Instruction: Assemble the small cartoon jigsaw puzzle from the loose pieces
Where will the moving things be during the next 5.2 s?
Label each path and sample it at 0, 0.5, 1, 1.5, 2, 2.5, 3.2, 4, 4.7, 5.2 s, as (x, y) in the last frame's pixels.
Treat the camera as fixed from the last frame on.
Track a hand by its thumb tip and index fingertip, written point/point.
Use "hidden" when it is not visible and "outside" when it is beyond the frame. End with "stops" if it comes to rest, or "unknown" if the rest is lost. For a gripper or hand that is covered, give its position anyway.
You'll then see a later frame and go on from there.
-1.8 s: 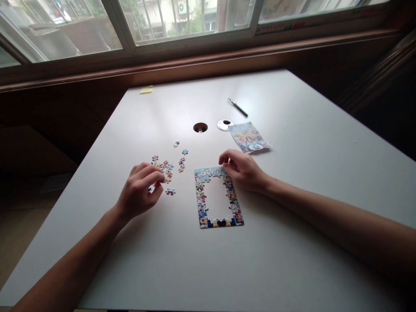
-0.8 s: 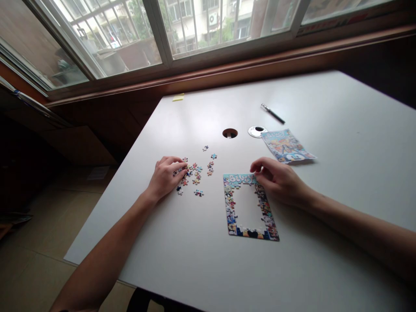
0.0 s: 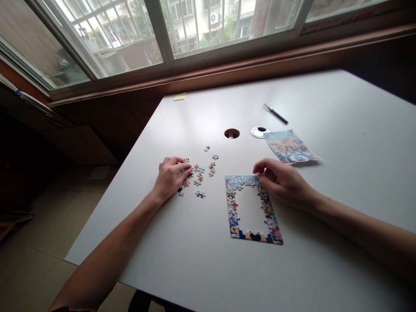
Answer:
left hand: (191, 171)/(193, 167) (176, 177)/(183, 175) (176, 172)/(181, 168) (176, 171)/(182, 168) (176, 173)/(181, 169) (177, 173)/(181, 170) (177, 172)/(181, 170) (176, 173)/(182, 170) (177, 172)/(181, 169) (191, 179)/(197, 173)

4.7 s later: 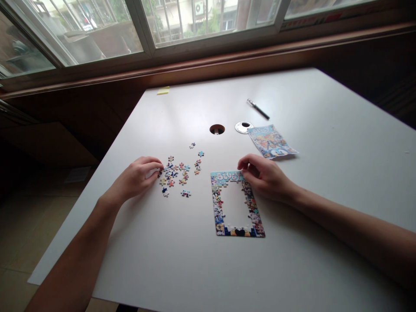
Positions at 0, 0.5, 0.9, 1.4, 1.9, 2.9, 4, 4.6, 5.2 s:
light blue jigsaw piece: (188, 194) (188, 194) (188, 194) (194, 182) (209, 184) (225, 184) (230, 184) stops
left hand: (160, 172)/(166, 168) (176, 179)/(182, 172) (190, 186)/(190, 183) (192, 183)/(194, 178) (205, 189)/(208, 178) (217, 190)/(223, 187) (220, 194)/(230, 187) (222, 195)/(230, 189) (223, 196)/(231, 187)
right hand: (246, 173)/(241, 170) (246, 173)/(240, 170) (246, 172)/(240, 170) (245, 173)/(240, 170) (243, 175)/(239, 172) (237, 185)/(236, 182) (239, 182)/(235, 184) (243, 179)/(234, 186) (246, 179)/(234, 185)

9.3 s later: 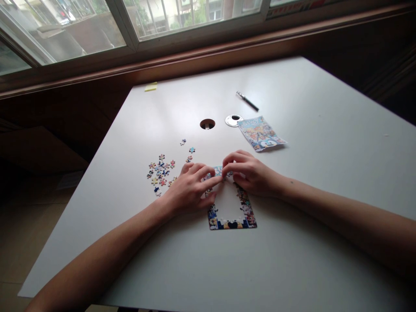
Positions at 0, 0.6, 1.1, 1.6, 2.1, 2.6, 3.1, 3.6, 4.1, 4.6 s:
blue and pink jigsaw piece: hidden hidden hidden hidden hidden (164, 197) (164, 198) (173, 194) (178, 191) (178, 191)
left hand: (215, 190)/(224, 179) (215, 190)/(222, 182) (215, 189)/(221, 183) (214, 190)/(221, 182) (180, 165)/(183, 167) (155, 174)/(157, 173) (161, 201)/(167, 200) (170, 198)/(173, 195) (160, 182)/(159, 185) (157, 181)/(154, 185)
right hand: (237, 174)/(225, 178) (236, 173)/(225, 178) (237, 174)/(226, 180) (237, 174)/(225, 178) (237, 173)/(225, 179) (236, 172)/(226, 177) (238, 167)/(229, 169) (240, 167)/(230, 167) stops

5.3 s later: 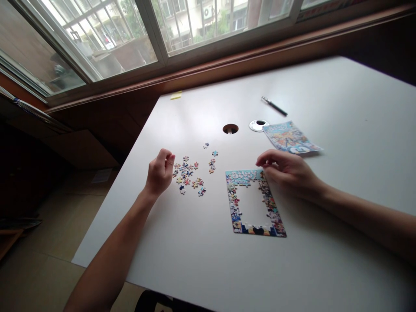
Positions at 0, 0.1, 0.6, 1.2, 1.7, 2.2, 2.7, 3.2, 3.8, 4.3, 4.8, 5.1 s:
multicolored jigsaw piece: hidden hidden (179, 170) (180, 170) (242, 173) (245, 171) (245, 183) (248, 182) stops
left hand: (175, 158)/(173, 161) (177, 160)/(177, 161) (178, 167)/(182, 166) (181, 170)/(180, 171) (239, 175)/(242, 174) (243, 173)/(245, 169) (241, 188)/(247, 187) (242, 185)/(244, 185) (239, 180)/(243, 180) stops
right hand: (266, 168)/(258, 166) (266, 168)/(259, 166) (266, 168)/(259, 167) (266, 168)/(259, 167) (258, 177)/(255, 174) (257, 174)/(256, 175) (263, 171)/(263, 172) (259, 183)/(257, 184) (257, 180)/(256, 181) (258, 179)/(257, 180) (260, 181)/(259, 182) (260, 180)/(260, 182)

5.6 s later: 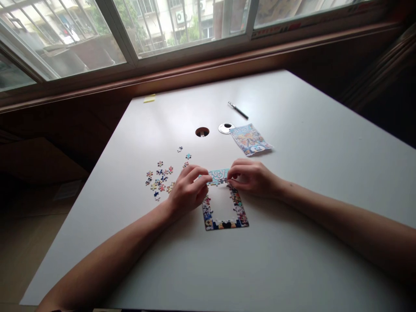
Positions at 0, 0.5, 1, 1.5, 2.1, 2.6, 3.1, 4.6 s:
left hand: (205, 184)/(213, 183) (211, 191)/(222, 184) stops

